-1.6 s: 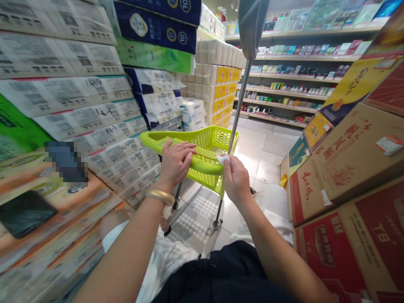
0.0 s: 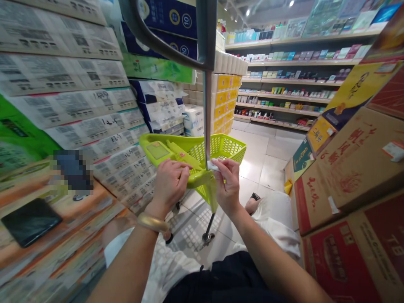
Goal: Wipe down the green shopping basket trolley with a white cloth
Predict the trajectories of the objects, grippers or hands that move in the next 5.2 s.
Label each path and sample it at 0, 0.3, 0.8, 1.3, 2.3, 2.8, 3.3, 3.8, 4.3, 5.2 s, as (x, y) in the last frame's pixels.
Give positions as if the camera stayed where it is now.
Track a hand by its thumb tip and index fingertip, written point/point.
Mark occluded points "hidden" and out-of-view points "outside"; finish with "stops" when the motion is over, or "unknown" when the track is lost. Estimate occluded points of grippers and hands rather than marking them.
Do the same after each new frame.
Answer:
small white cloth: (212, 166) (207, 157) (208, 140) (206, 99) (216, 94) (211, 163) (215, 80) (210, 154) (212, 123) (210, 121)
left hand: (188, 168)/(193, 178) (193, 172)/(190, 188) (193, 172)/(190, 188) (192, 172)/(189, 189) (190, 173)/(186, 189) stops
right hand: (216, 171)/(210, 163) (209, 160)/(200, 157) (209, 144)/(198, 140) (207, 107)/(197, 100) (212, 100)/(213, 77) (209, 164)/(205, 161) (206, 90)/(208, 61) (207, 158)/(212, 141) (206, 128)/(210, 105) (205, 122)/(204, 108)

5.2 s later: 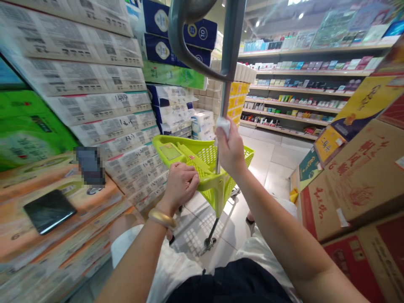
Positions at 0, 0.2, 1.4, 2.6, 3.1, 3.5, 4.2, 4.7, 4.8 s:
green shopping basket trolley: (208, 162) (208, 163) (212, 164) (208, 173) (209, 173) (208, 173) (210, 167) (211, 163) (211, 163)
small white cloth: (223, 125) (215, 159) (185, 145) hidden hidden (191, 32) (196, 174) (200, 172) (201, 175)
left hand: (197, 175)/(193, 188) (193, 173)/(190, 186) (179, 167)/(178, 176) (185, 173)/(188, 180) (187, 175)/(189, 181) (187, 175)/(189, 181) (187, 175)/(188, 180) (195, 179)/(191, 175) (196, 180)/(193, 174)
right hand: (218, 126)/(217, 114) (210, 161)/(209, 153) (181, 147)/(176, 140) unknown

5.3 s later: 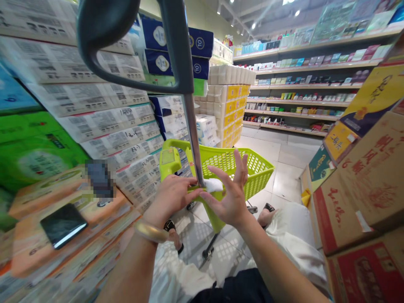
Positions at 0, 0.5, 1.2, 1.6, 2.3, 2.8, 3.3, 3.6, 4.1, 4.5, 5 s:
small white cloth: (213, 184) (213, 184) (209, 182) (205, 182) (201, 184) (208, 181) (213, 179) (212, 178) (208, 177) (216, 178) (199, 176)
left hand: (202, 190)/(198, 186) (200, 192)/(199, 188) (201, 189)/(196, 181) (204, 181)/(194, 185) (196, 185)/(190, 188) (193, 181)/(186, 191) (196, 177)/(188, 187) (198, 174)/(191, 182) (200, 172)/(193, 180) (199, 172)/(191, 180) (196, 171)/(189, 179)
right hand: (201, 191)/(206, 171) (197, 197)/(193, 198) (211, 185)/(203, 176) (206, 184)/(201, 178) (201, 186)/(197, 180) (200, 184)/(194, 179) (213, 177)/(211, 182) (202, 177)/(199, 181) (209, 175)/(205, 178) (217, 176)/(213, 178) (197, 179)/(195, 176)

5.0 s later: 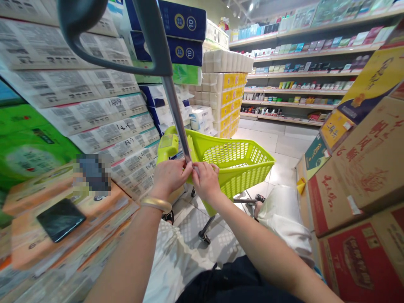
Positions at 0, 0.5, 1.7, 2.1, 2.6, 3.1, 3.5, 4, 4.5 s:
small white cloth: (194, 167) (215, 169) (207, 170) (204, 169) (217, 171) (201, 170) (211, 169) (217, 169) (195, 169)
right hand: (193, 170)/(191, 167) (215, 168)/(211, 166) (207, 176)/(203, 167) (204, 173)/(200, 167) (216, 175)/(212, 167) (203, 176)/(199, 167) (211, 174)/(207, 167) (217, 175)/(212, 168) (196, 177)/(192, 167)

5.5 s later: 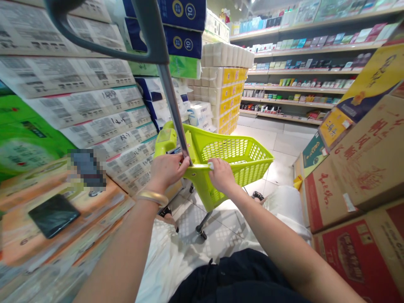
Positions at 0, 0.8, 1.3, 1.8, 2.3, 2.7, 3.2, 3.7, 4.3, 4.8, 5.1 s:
small white cloth: (211, 166) (209, 165) (193, 163) (216, 168) (216, 168) (216, 169) (199, 167) (222, 169) (187, 168) (222, 167) (223, 167)
left hand: (188, 157)/(182, 165) (183, 156)/(177, 164) (183, 158)/(175, 162) (185, 162)/(172, 166) stops
right hand: (212, 171)/(208, 163) (211, 171)/(207, 164) (195, 173)/(193, 162) (216, 175)/(213, 164) (187, 175)/(186, 163) (216, 176)/(213, 165) (200, 174)/(197, 165) (222, 174)/(219, 166) (189, 174)/(185, 165) (222, 173)/(218, 166) (185, 173)/(182, 164)

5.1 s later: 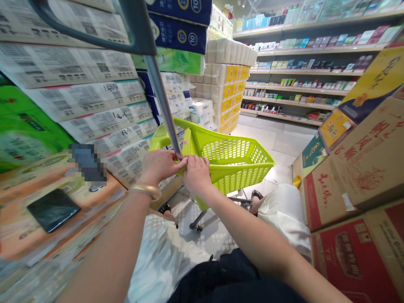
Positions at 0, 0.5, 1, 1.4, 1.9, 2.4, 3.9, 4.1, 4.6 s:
small white cloth: (225, 165) (226, 165) (190, 163) (226, 165) (194, 164) (228, 167) (193, 165) (216, 166) (199, 164)
right hand: (188, 169)/(185, 161) (227, 170)/(223, 164) (193, 169)/(189, 162) (227, 171)/(222, 164) (197, 169)/(192, 162) (230, 171)/(225, 165) (196, 171)/(191, 162) (219, 172)/(214, 164) (202, 171)/(198, 162)

